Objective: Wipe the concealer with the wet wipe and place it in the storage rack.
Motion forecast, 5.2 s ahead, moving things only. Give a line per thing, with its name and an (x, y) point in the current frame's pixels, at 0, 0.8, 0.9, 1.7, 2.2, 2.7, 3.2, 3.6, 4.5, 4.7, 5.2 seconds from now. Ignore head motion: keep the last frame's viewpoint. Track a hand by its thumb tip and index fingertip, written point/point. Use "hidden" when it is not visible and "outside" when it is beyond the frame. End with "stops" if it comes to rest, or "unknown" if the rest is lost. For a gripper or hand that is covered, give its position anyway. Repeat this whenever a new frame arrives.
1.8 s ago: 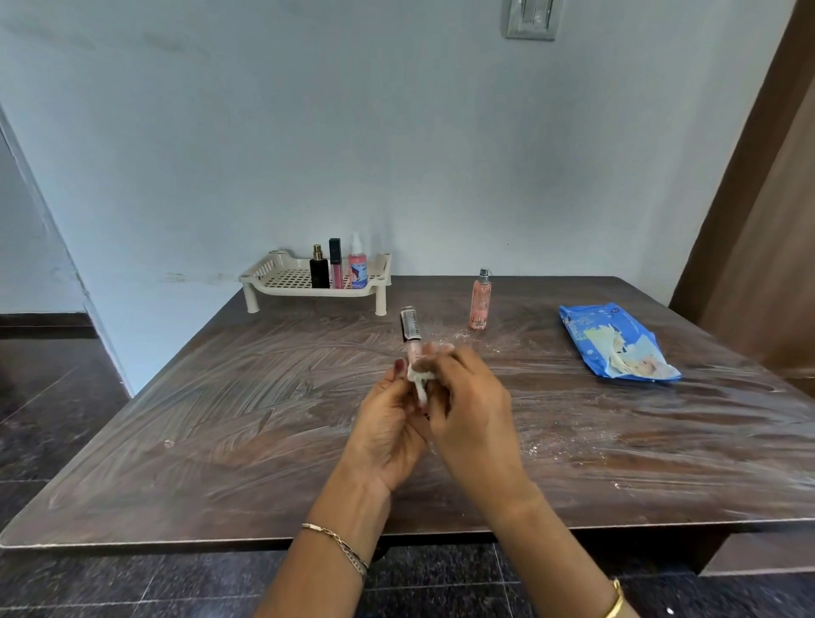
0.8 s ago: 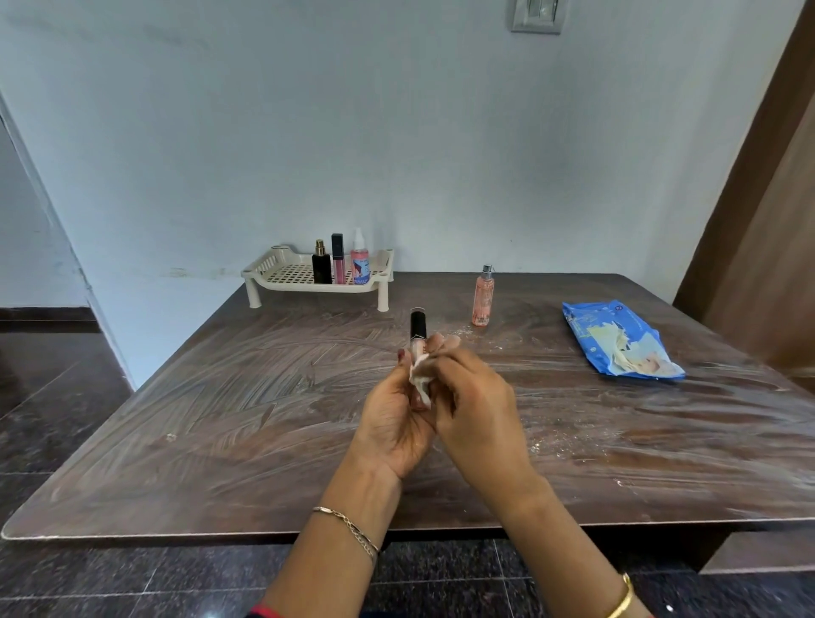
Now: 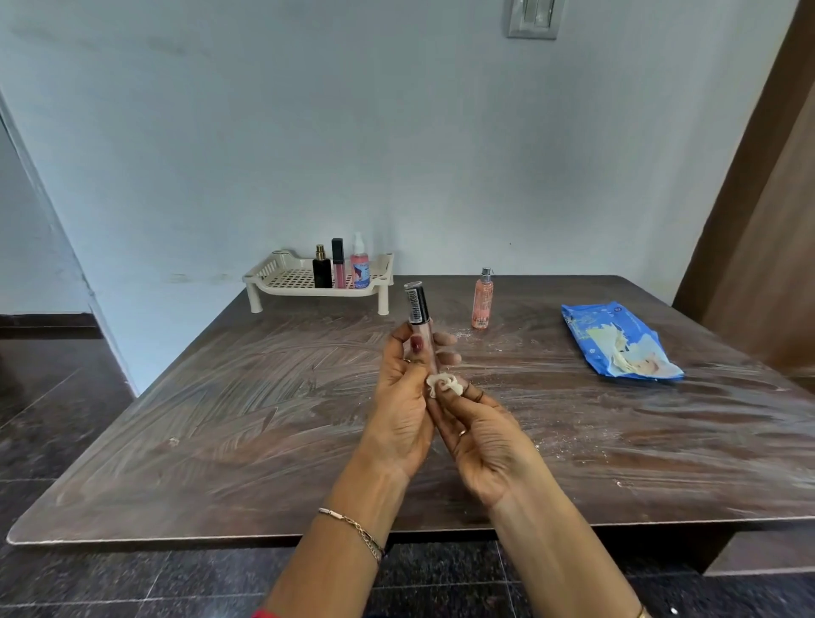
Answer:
concealer tube with black cap: (422, 331) (437, 363) (438, 368) (437, 364) (426, 360) (413, 341) (415, 356) (402, 350) (383, 354) (384, 343) (366, 323)
white wet wipe: (443, 384) (447, 325) (449, 334) (494, 351) (434, 324) (425, 370) (439, 325) (401, 366) (421, 369) (433, 353) (424, 329)
left hand: (430, 342)/(436, 323) (447, 373)/(438, 353) (448, 376)/(436, 360) (444, 380)/(434, 361) (423, 356)/(450, 351) (414, 336)/(443, 331) (412, 341)/(442, 336) (416, 353)/(436, 345) (385, 342)/(391, 334) (393, 333)/(389, 323) (377, 322)/(367, 308)
right hand: (434, 389)/(432, 377) (459, 338)/(448, 309) (459, 347)/(448, 321) (499, 353)/(486, 341) (438, 347)/(430, 326) (434, 400)/(422, 388) (436, 334)/(445, 301) (411, 381)/(395, 363) (419, 380)/(427, 373) (431, 360)/(443, 356) (421, 332)/(429, 330)

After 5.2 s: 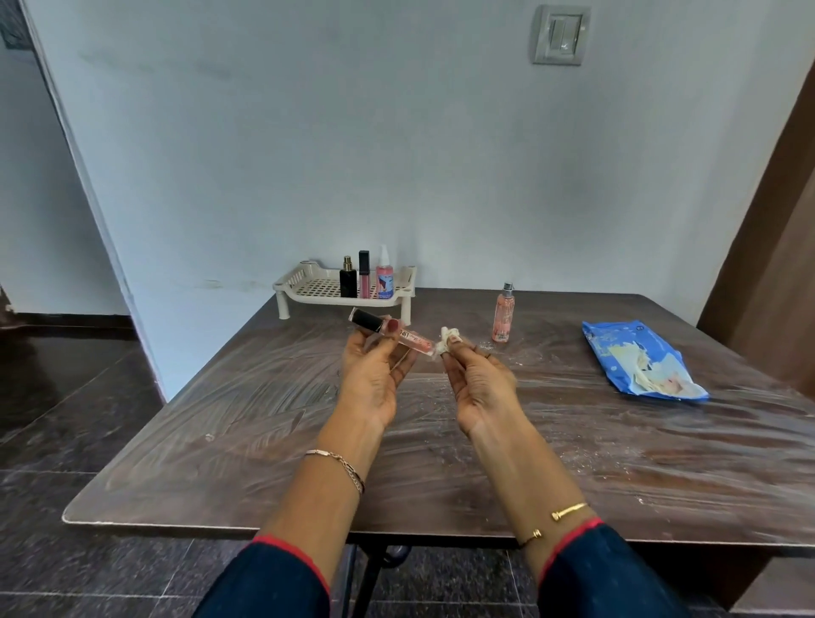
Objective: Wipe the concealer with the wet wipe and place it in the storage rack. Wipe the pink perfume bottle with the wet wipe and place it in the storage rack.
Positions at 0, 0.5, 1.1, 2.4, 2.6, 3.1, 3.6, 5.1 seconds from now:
concealer tube with black cap: (392, 331) (318, 273) (323, 266) stops
white wet wipe: (447, 339) (404, 314) (385, 307) (421, 301) (463, 304) (535, 309) (538, 314) (468, 385)
pink perfume bottle: (503, 315) (503, 315) (503, 315) (503, 315) (503, 315) (503, 315) (506, 311) (469, 408)
left hand: (402, 330)/(394, 317) (326, 270)/(318, 263) (330, 263)/(319, 254) (369, 259)/(349, 241) (415, 268)/(407, 253) (499, 273)/(500, 269) (509, 286)/(512, 283) (477, 360)/(478, 349)
right hand: (445, 342)/(452, 340) (406, 318)/(411, 307) (387, 311)/(387, 301) (414, 310)/(423, 298) (457, 310)/(463, 304) (533, 311)/(539, 306) (537, 317)/(545, 313) (473, 416)/(470, 390)

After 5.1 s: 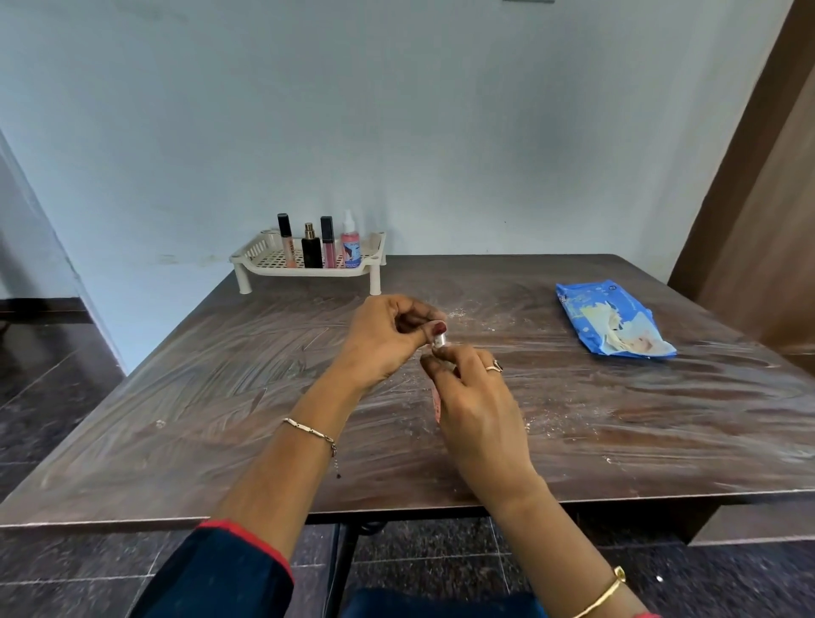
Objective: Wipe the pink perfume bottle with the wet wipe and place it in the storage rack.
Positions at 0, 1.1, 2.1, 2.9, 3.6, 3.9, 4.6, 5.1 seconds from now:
white wet wipe: (436, 356) (444, 386) (429, 396) (418, 409) (412, 357) (404, 422) (386, 411) (376, 353)
pink perfume bottle: (437, 380) (447, 373) (431, 373) (423, 368) (414, 380) (409, 377) (383, 370) (377, 381)
left hand: (445, 329)/(445, 317) (457, 327)/(457, 315) (431, 328)/(432, 314) (425, 332)/(430, 317) (413, 332)/(414, 322) (420, 337)/(413, 322) (380, 321)/(376, 316) (382, 335)/(373, 326)
right hand: (441, 388)/(437, 361) (449, 404)/(444, 389) (443, 411)/(432, 400) (434, 422)/(419, 413) (419, 376)/(412, 363) (427, 427)/(409, 422) (401, 413)/(383, 404) (384, 368)/(375, 356)

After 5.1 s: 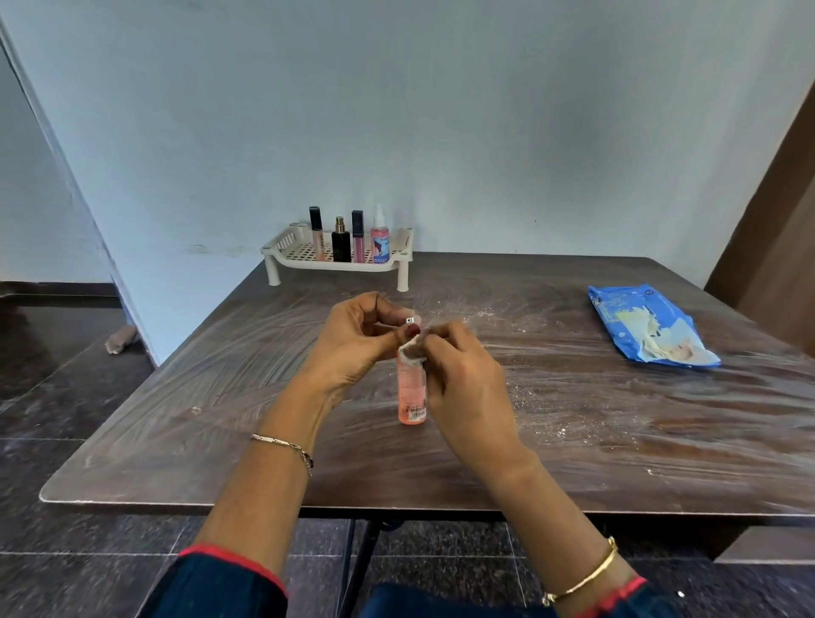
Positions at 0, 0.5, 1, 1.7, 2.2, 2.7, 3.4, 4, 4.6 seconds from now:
white wet wipe: (411, 350) (401, 418) (401, 400) (438, 359) (473, 385) (494, 379) (467, 317) (499, 335) hidden
pink perfume bottle: (411, 378) (403, 370) (388, 370) (435, 364) (458, 364) (463, 359) (474, 371) (469, 359) (467, 353)
left hand: (418, 333)/(409, 323) (408, 333)/(403, 322) (397, 388)/(395, 366) (437, 376)/(458, 352) (455, 357)/(498, 361) (451, 350)/(489, 350) (475, 373)/(486, 357) (465, 363)/(462, 330) (461, 351)/(479, 352)
right hand: (420, 366)/(410, 354) (417, 417)/(398, 409) (410, 409)/(398, 404) (450, 371)/(440, 357) (494, 397)/(479, 372) (510, 398)/(500, 370) (486, 354)/(474, 330) (501, 328)/(500, 364) (484, 361)/(480, 309)

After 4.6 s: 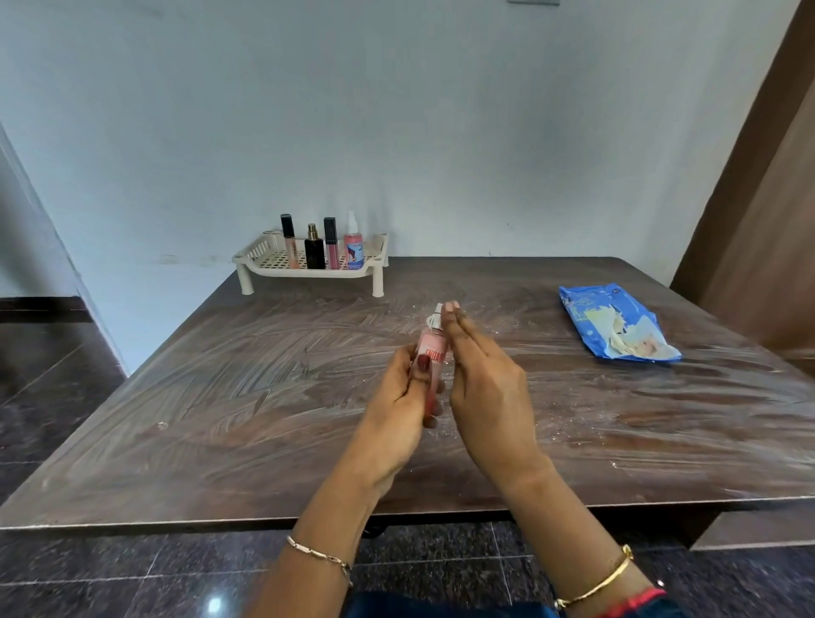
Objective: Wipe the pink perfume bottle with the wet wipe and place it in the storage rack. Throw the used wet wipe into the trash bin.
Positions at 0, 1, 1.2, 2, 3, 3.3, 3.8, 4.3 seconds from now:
white wet wipe: hidden (343, 293) (338, 292) (340, 291) (489, 294) (629, 346) outside outside
pink perfume bottle: (430, 357) (262, 239) (246, 225) (266, 240) (265, 243) (265, 243) hidden hidden
left hand: (428, 355)/(447, 355) (272, 240)/(255, 232) (255, 225)/(236, 217) (278, 245)/(255, 232) (486, 280)/(481, 278) (641, 350)/(618, 344) outside outside
right hand: (453, 364)/(447, 312) (355, 303)/(336, 288) (347, 300)/(332, 286) (345, 297)/(336, 285) (488, 294)/(507, 295) (628, 343)/(635, 343) outside outside

